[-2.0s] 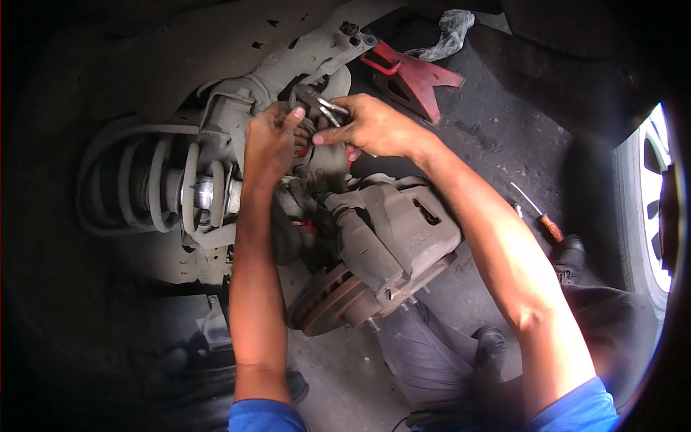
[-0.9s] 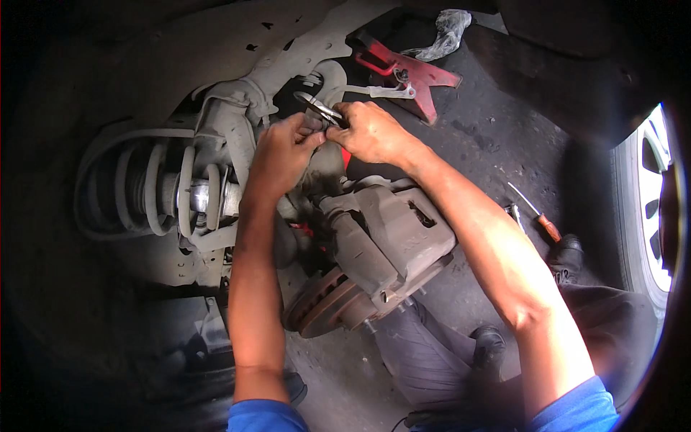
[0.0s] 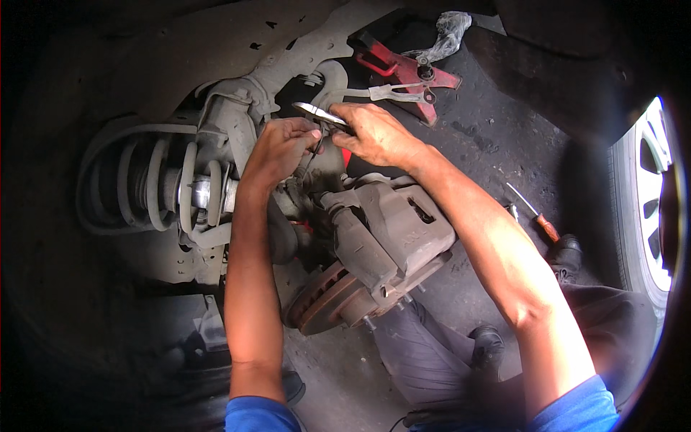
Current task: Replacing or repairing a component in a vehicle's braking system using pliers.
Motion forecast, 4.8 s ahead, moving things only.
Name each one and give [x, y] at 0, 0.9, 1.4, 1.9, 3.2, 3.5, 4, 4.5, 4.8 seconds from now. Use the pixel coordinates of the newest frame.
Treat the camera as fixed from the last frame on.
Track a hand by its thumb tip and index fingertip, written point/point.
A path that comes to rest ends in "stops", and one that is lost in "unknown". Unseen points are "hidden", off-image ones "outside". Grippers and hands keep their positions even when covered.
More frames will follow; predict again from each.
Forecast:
metal pliers: [327, 117] [323, 113] [345, 127] [341, 135] [343, 137] [343, 137] [340, 135] stops
gray sensor cable with metal bracket: [326, 97] [315, 96] [300, 93] [295, 91] stops
left hand: [319, 132]/[321, 136] [319, 119]/[317, 114] [304, 102]/[305, 117] [299, 101]/[300, 114] stops
right hand: [335, 138]/[338, 122] [325, 134]/[329, 120] [344, 142]/[358, 138] [343, 143]/[367, 155] [347, 144]/[366, 151] [342, 141]/[364, 149] [340, 139]/[360, 153] stops

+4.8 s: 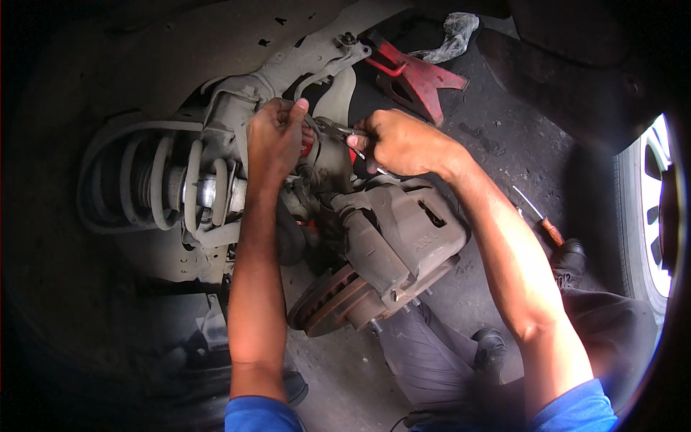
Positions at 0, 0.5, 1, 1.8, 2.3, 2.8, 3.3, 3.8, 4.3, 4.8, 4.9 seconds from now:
right hand: [343, 139]/[370, 155] [349, 148]/[365, 152] [345, 149]/[364, 155] [344, 148]/[358, 145] [348, 145]/[363, 148] [341, 139]/[356, 152] [343, 137]/[369, 140] [339, 143]/[357, 146] [344, 143]/[351, 140] [343, 146]/[363, 148] [345, 146]/[363, 148]

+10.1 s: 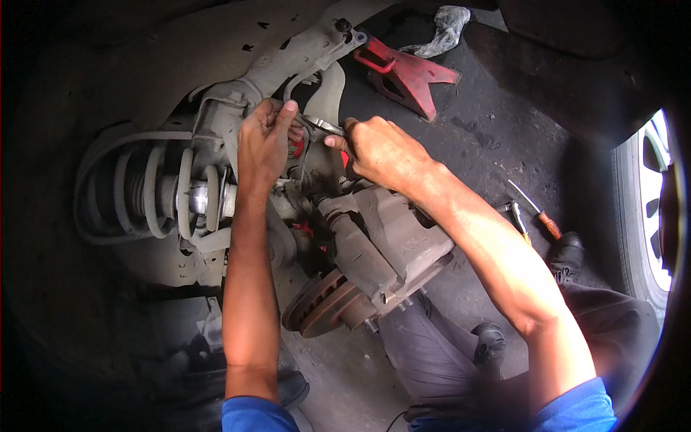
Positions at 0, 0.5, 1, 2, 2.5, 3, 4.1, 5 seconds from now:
metal pliers: [331, 129] [330, 130] [337, 129] [344, 124] [344, 125] [335, 127] [329, 99] [335, 136]
gray sensor cable with metal bracket: [288, 93] [282, 92] [285, 92] [310, 99] [309, 98] [303, 98] [316, 102] [292, 92]
left hand: [295, 100]/[294, 115] [290, 98]/[290, 112] [293, 101]/[293, 110] [303, 122]/[308, 117] [304, 120]/[306, 116] [303, 118]/[299, 105] [323, 118]/[316, 127] [298, 103]/[294, 120]
right hand: [330, 142]/[355, 147] [331, 141]/[352, 145] [328, 143]/[360, 144] [340, 131]/[370, 149] [341, 131]/[364, 147] [331, 126]/[358, 154] [316, 108]/[320, 118] [337, 147]/[366, 161]

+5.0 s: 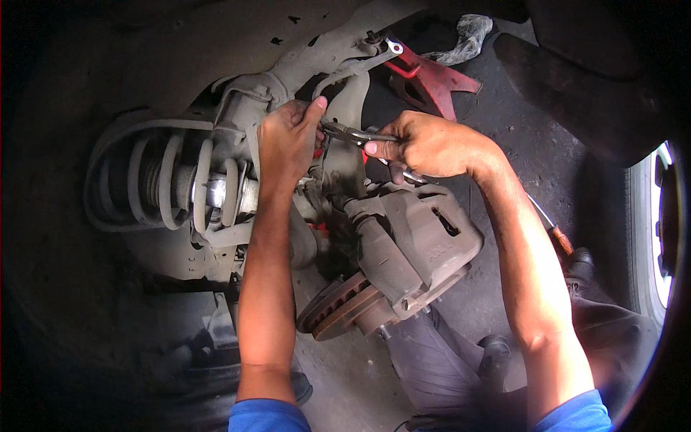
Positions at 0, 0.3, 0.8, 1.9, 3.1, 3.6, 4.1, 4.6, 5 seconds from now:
left hand: [325, 101]/[319, 118] [323, 100]/[314, 117] [319, 100]/[303, 116] [318, 101]/[308, 119] [313, 101]/[305, 119] [321, 104]/[312, 122] [325, 106]/[317, 124] [320, 97]/[319, 116] [314, 95]/[315, 115]
right hand: [364, 147]/[390, 164] [363, 148]/[390, 164] [364, 143]/[388, 148] [358, 146]/[391, 158] [363, 151]/[380, 151] [363, 150]/[378, 153] [369, 153]/[380, 151] [359, 146]/[374, 157] [361, 138]/[372, 155]

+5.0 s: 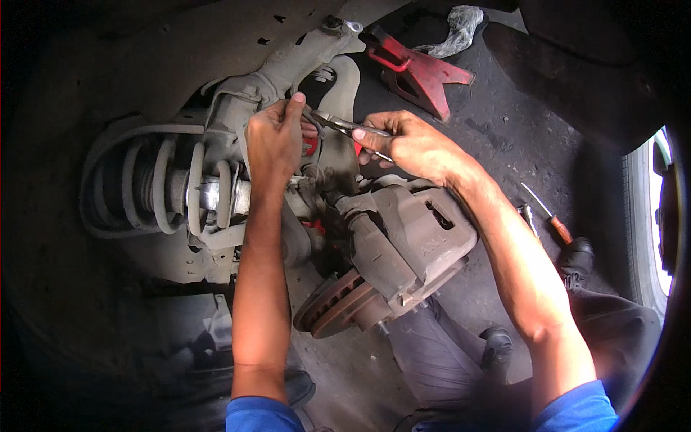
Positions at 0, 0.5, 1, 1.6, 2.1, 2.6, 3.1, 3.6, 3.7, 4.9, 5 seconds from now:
left hand: [302, 93]/[305, 113] [303, 96]/[305, 119] [301, 97]/[305, 120] [295, 92]/[296, 112] [297, 92]/[296, 117] [299, 95]/[295, 117] [300, 90]/[299, 99] [296, 84]/[298, 92] [293, 84]/[297, 92] [299, 85]/[303, 100] [297, 86]/[301, 100]
right hand: [350, 135]/[363, 151] [346, 136]/[358, 148] [347, 132]/[369, 143] [340, 133]/[361, 141] [342, 140]/[355, 139] [344, 140]/[361, 139] [341, 136]/[364, 140] [343, 137]/[357, 130] [344, 139]/[357, 134] [345, 141]/[370, 147] [344, 140]/[373, 150]

